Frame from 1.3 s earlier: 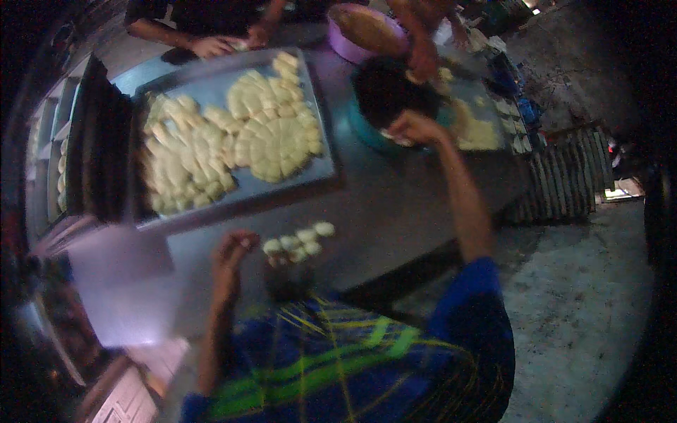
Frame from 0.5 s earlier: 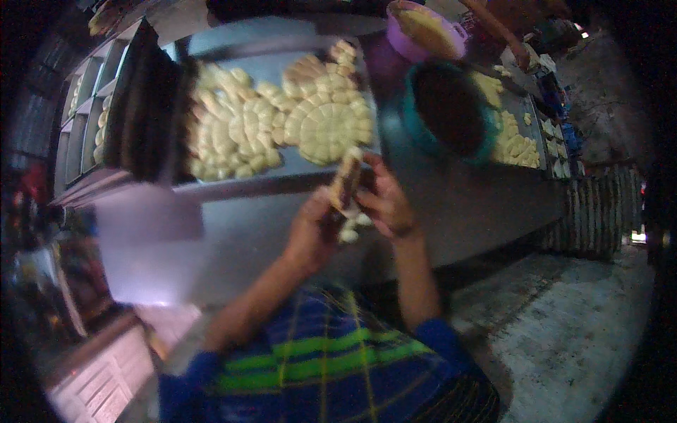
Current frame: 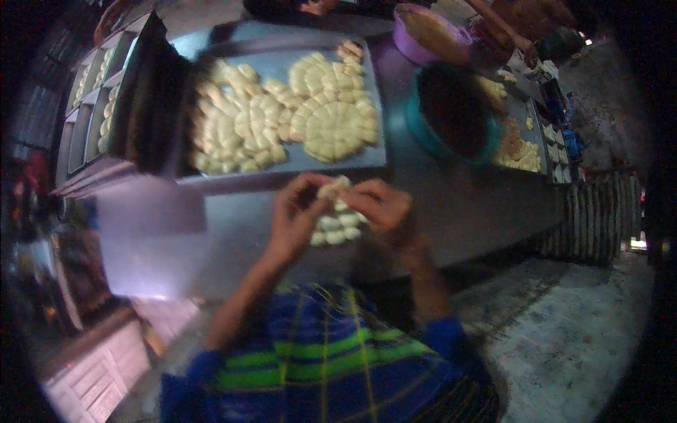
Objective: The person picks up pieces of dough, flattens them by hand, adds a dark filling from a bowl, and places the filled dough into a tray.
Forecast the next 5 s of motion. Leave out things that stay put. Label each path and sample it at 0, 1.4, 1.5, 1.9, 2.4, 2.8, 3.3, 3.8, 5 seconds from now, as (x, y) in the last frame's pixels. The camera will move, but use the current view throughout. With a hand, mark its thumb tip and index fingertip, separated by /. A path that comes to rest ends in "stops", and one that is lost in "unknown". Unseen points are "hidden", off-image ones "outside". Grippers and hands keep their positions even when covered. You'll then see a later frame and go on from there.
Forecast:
dough piece with dark filling: (333, 190) (336, 208) (342, 207) (355, 211) (375, 237) (367, 229) hidden hidden hidden
cluster of filled dough balls: (336, 225) (336, 225) (336, 225) (336, 225) (336, 225) (343, 231) (337, 233) (354, 227) (97, 124)
left hand: (333, 195)/(331, 186) (330, 207)/(334, 197) (335, 212)/(338, 202) (353, 215)/(350, 197) (342, 230)/(346, 208) (324, 249)/(318, 213) (329, 240)/(329, 217) (338, 236)/(346, 219) (104, 135)/(91, 135)
right hand: (353, 207)/(345, 192) (338, 215)/(340, 198) (341, 211)/(347, 195) (366, 213)/(363, 199) (380, 238)/(376, 225) (363, 242)/(367, 218) (345, 239)/(340, 215) (365, 230)/(361, 213) (105, 119)/(90, 133)

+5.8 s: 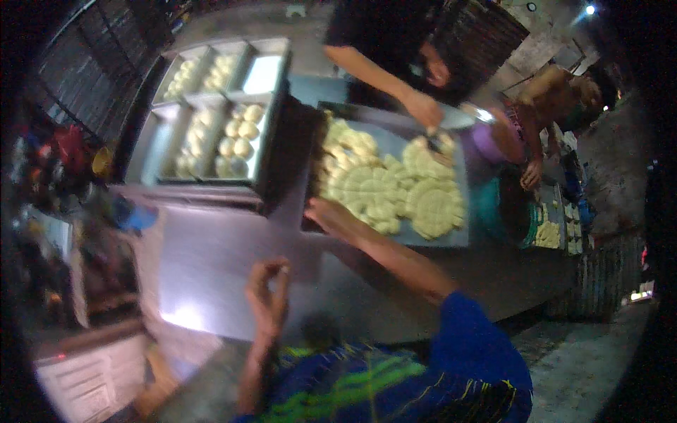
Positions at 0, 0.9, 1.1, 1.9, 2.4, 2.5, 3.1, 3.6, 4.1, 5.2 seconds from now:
pale dough piece: hidden (480, 280) (453, 284) (517, 233) (502, 227) (506, 229) (456, 271) (444, 274) (436, 294) (437, 283)
left hand: (286, 269)/(284, 264) (414, 264)/(405, 253) (456, 279)/(458, 267) (428, 275)/(424, 273) (386, 284)/(383, 282) (390, 284)/(387, 282) (439, 275)/(443, 273) (439, 283)/(435, 274) (430, 279)/(429, 277) (428, 283)/(428, 277)
right hand: (313, 216)/(316, 213) (482, 280)/(478, 271) (469, 289)/(453, 277) (513, 236)/(512, 226) (498, 226)/(491, 221) (501, 228)/(494, 221) (462, 280)/(464, 253) (448, 294)/(449, 285) (447, 304)/(452, 292) (437, 298)/(441, 288)

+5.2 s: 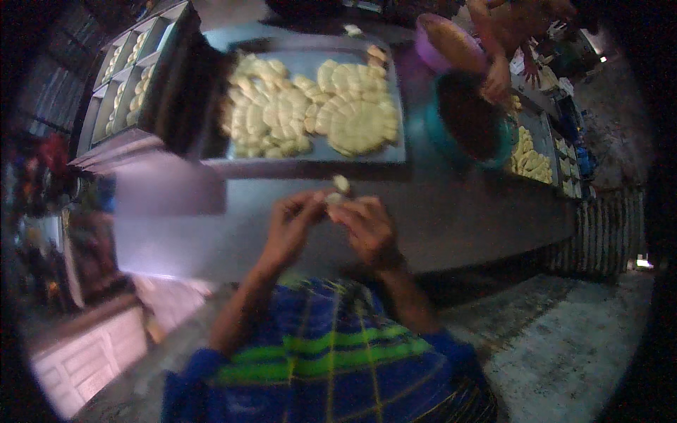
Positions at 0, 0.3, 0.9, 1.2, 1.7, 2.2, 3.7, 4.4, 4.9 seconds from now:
pale dough piece: (333, 200) (331, 219) (323, 226) (317, 222) (308, 217) stops
pale dough piece: (342, 184) (342, 184) (342, 184) (342, 184) (342, 184) hidden (447, 138) (348, 178) (345, 206)
left hand: (324, 201)/(331, 195) (328, 225)/(330, 218) (322, 232)/(309, 193) (312, 229)/(296, 182) (262, 212)/(256, 194) (363, 187)/(365, 171) (315, 206)/(318, 203) (323, 173)/(336, 173) (334, 209)/(337, 200)
right hand: (340, 221)/(336, 204) (336, 216)/(337, 203) (335, 222)/(332, 216) (326, 228)/(326, 216) (336, 206)/(338, 199) (335, 204)/(337, 189) (448, 141)/(440, 125) (363, 195)/(362, 175) (358, 211)/(352, 194)

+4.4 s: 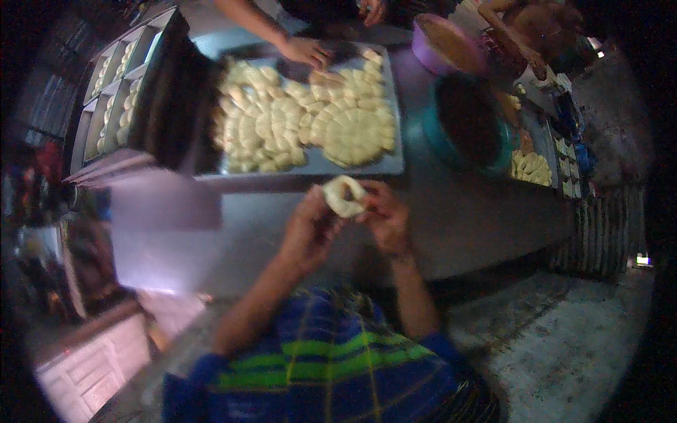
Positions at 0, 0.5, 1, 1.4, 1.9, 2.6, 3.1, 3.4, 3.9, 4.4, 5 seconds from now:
pale dough piece: (345, 197) (342, 225) (326, 210) (322, 212) (324, 217) (322, 231) (315, 241) (309, 240) (304, 257) (301, 244) (303, 246)
left hand: (319, 191)/(333, 190) (331, 227)/(334, 217) (310, 208)/(318, 201) (316, 211)/(316, 199) (317, 215)/(322, 211) (316, 230)/(320, 227) (309, 235)/(311, 236) (304, 235)/(305, 236) (300, 264)/(300, 236) (256, 226)/(254, 219) (256, 227)/(255, 222)
right hand: (360, 212)/(359, 193) (355, 229)/(349, 212) (327, 231)/(328, 213) (333, 216)/(336, 204) (335, 232)/(328, 222) (328, 230)/(327, 220) (321, 231)/(324, 229) (315, 238)/(319, 233) (314, 260)/(313, 243) (311, 250)/(308, 239) (310, 146)/(317, 139)

